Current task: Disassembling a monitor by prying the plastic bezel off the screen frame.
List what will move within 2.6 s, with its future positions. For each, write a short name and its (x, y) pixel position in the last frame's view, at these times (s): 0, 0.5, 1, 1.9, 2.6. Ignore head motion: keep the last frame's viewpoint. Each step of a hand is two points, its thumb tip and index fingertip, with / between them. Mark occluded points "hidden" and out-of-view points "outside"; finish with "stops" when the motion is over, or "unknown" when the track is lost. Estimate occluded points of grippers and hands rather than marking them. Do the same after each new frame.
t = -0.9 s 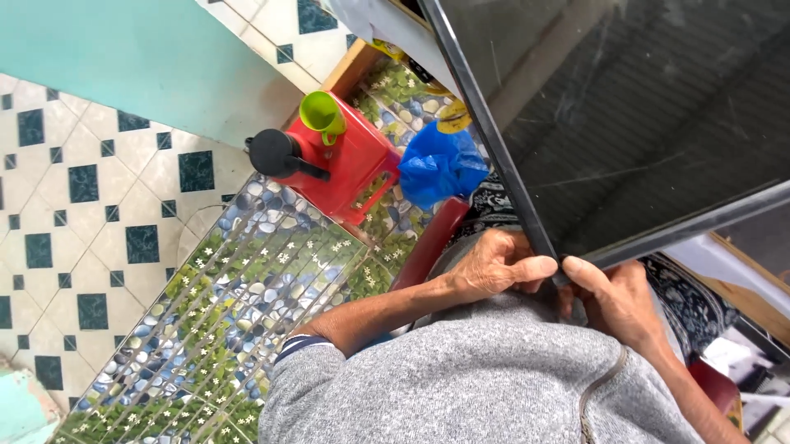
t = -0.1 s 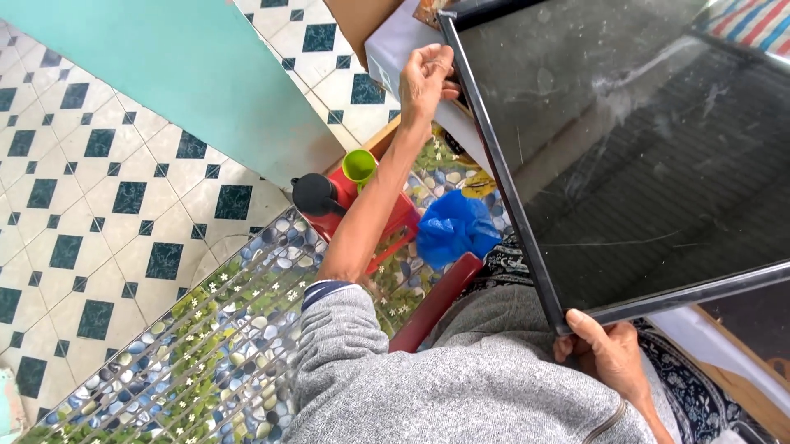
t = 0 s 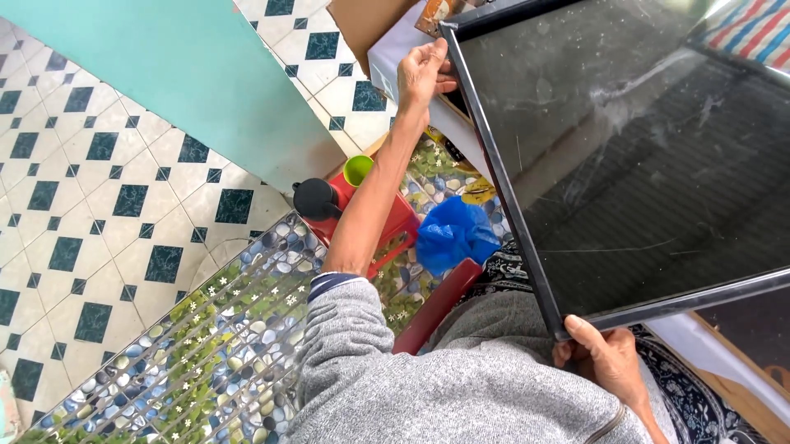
black flat-screen monitor: (654, 148) (657, 151) (653, 154) (669, 159) (742, 169)
left hand: (443, 44)/(442, 47) (449, 26)/(450, 43) (452, 23)/(430, 55) (443, 37)/(444, 38) (446, 95)/(446, 92)
right hand: (569, 318)/(575, 348) (569, 319)/(577, 348) (569, 318)/(577, 347) (574, 327)/(568, 354) (650, 380)/(645, 398)

